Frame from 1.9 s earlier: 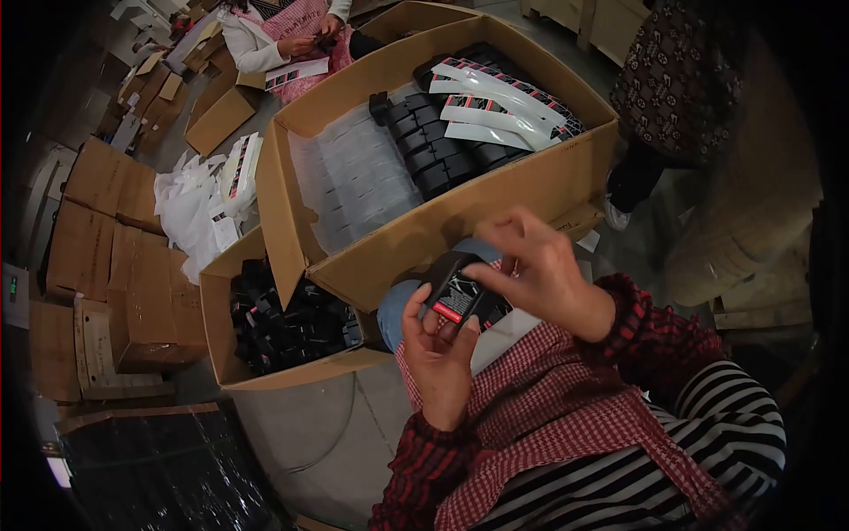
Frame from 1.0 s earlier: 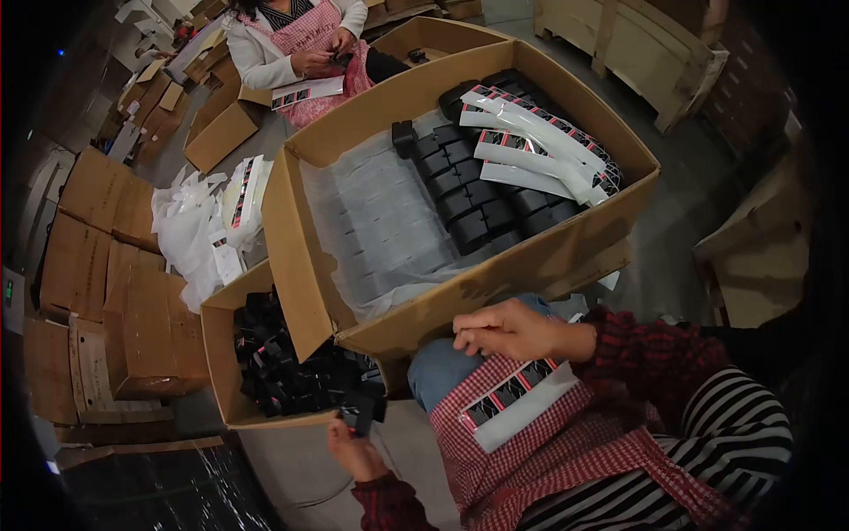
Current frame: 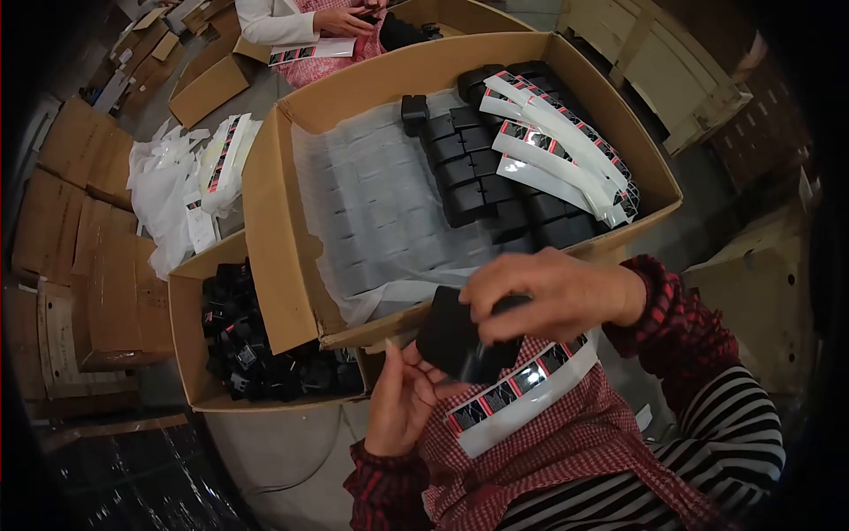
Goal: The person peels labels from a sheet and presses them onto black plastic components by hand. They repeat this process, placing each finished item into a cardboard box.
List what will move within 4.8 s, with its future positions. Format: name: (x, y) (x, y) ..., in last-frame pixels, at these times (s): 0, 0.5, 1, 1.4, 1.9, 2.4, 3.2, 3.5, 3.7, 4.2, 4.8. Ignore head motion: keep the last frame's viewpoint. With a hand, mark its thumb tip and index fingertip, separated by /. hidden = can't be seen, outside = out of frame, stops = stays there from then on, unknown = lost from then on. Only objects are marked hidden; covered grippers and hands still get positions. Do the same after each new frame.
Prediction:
black plastic component: (464, 335) (468, 427) (498, 446) (537, 430) (507, 375) (549, 371) (556, 380) stops
white strip sheet of labels: (523, 396) (523, 396) (511, 407) (518, 405) (523, 402) (530, 412) (549, 420) (552, 422) (553, 423) (560, 426) (568, 428)
left hand: (406, 351)/(432, 333) (470, 444)/(471, 426) (507, 463)/(453, 429) (546, 442)/(516, 416) (517, 397)/(531, 385) (569, 404)/(558, 381) (568, 405)/(563, 393) stops
right hand: (512, 328)/(490, 328) (549, 398)/(542, 351) (581, 398)/(576, 366) (577, 396)/(574, 371) (580, 390)/(575, 365) (586, 393)/(585, 372) (594, 400)/(591, 388) (588, 397)/(590, 383) (588, 400)/(588, 380) (586, 399)/(585, 382) (597, 397)/(598, 387)

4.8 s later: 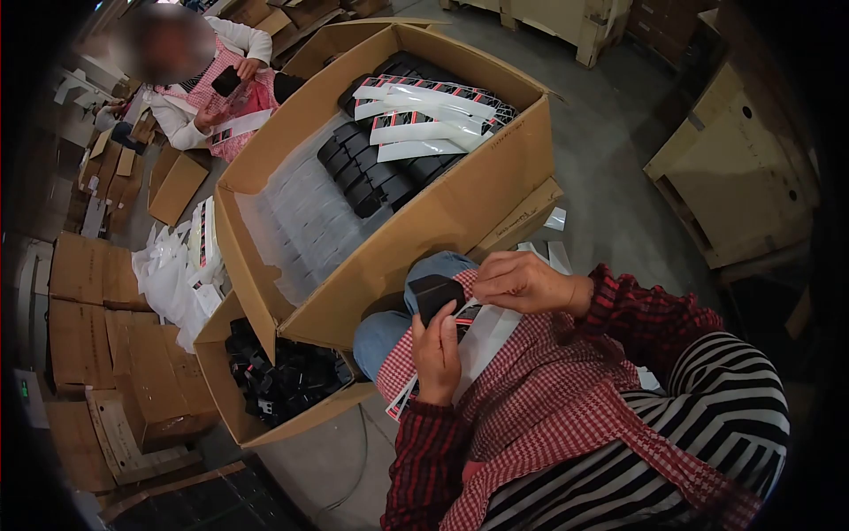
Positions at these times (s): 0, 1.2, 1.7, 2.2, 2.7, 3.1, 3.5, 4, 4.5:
black plastic component: (436, 297) (401, 321) (399, 329) stops
white strip sheet of labels: (472, 342) (452, 368) stops
black and red label: (470, 305) (396, 321) (393, 333) stops
left hand: (460, 321)/(456, 310) (400, 343)/(385, 319) (405, 355)/(393, 327) (406, 351)/(396, 324) (405, 352)/(396, 324) (400, 350)/(392, 324) (404, 350)/(393, 321) (396, 346)/(396, 326) (396, 352)/(393, 332)
right hand: (486, 304)/(475, 293) (417, 313)/(410, 300) (409, 322)/(413, 314) (411, 318)/(418, 311) (410, 319)/(418, 311) (408, 322)/(406, 308) stops

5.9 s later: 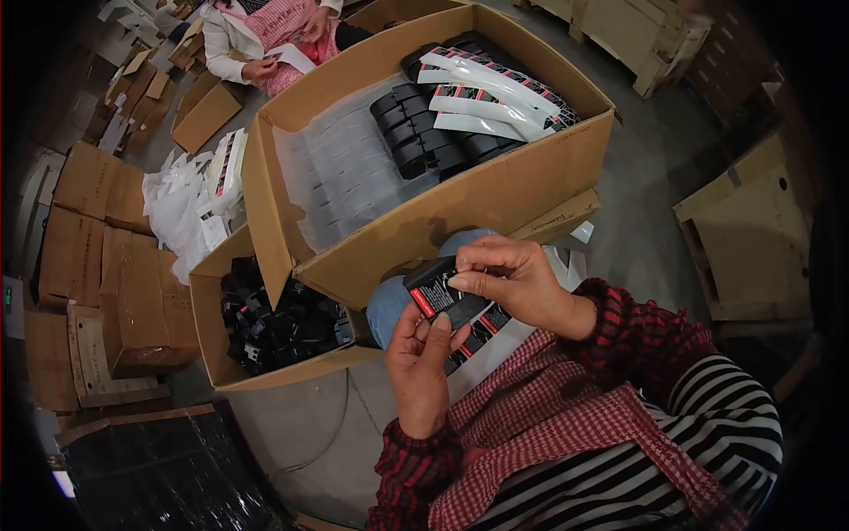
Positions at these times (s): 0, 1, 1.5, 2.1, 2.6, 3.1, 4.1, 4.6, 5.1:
black plastic component: (444, 292) (444, 293) (453, 292) (323, 329) hidden hidden hidden hidden hidden
black plastic component: (411, 162) (411, 162) (411, 162) (411, 162) (408, 150) (393, 218) (415, 320) (437, 314) (498, 309)
white strip sheet of labels: (486, 344) (486, 344) (486, 344) (486, 344) (486, 344) (486, 344) (486, 344) (482, 343) (506, 349)
black and red label: (435, 292) (439, 292) (452, 293) (317, 330) hidden hidden hidden hidden hidden
left hand: (440, 319)/(434, 290) (432, 310)/(433, 293) (437, 308)/(440, 305) (303, 337)/(307, 333) (292, 320)/(289, 321) (361, 288)/(351, 277) (404, 321)/(409, 308) (427, 308)/(396, 291) (516, 348)/(513, 337)
right hand: (457, 284)/(463, 278) (458, 287)/(458, 276) (461, 250)/(471, 222) (386, 218)/(387, 218) (404, 175)/(396, 169) (422, 223)/(372, 211) (526, 241)/(522, 235) (521, 311)/(510, 282) (536, 321)/(517, 304)

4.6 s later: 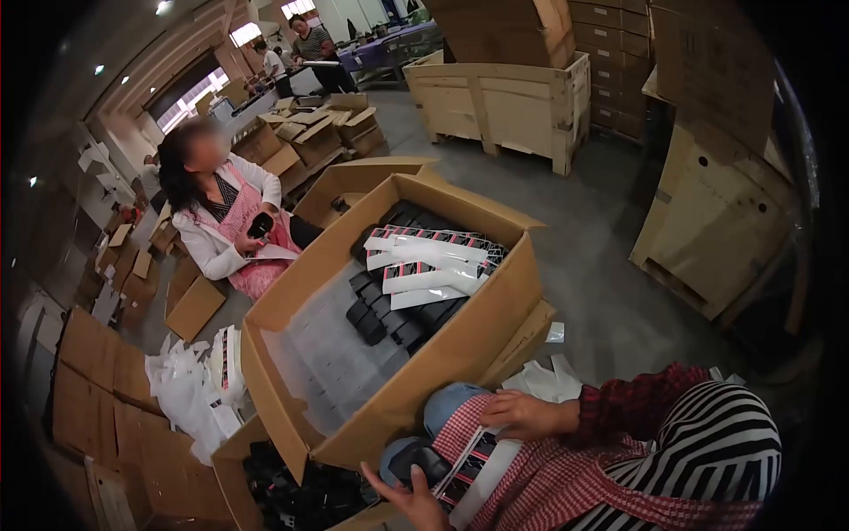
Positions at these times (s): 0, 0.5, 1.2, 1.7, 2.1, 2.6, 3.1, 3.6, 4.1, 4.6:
black plastic component: (419, 466) (466, 449) (460, 451) (457, 461) (456, 460) (447, 453) (447, 460) (419, 453) (429, 456) (437, 459)
white strip sheet of labels: (478, 471) (489, 471) (483, 473) (483, 478) (485, 468) (481, 465) (479, 471) (474, 470) (458, 487) (458, 487)
black and red label: hidden hidden hidden hidden (481, 452) (473, 449) (466, 449) (454, 422) (430, 460) (430, 465)
left hand: (412, 463)/(388, 457) (495, 469)/(486, 464) (476, 456)/(473, 455) (472, 463)/(472, 464) (472, 464)/(472, 466) (464, 463)/(464, 463) (456, 465)/(462, 463) (437, 465)/(432, 446) (450, 469)/(391, 449) (451, 474)/(399, 450)
right hand: (499, 438)/(481, 421) (501, 446)/(483, 439) (490, 446)/(476, 441) (500, 443)/(491, 447) (496, 436)/(484, 435) (486, 441)/(469, 423) (485, 445)/(480, 442) (468, 446)/(458, 442) (443, 442)/(435, 437) (441, 450)/(433, 444)

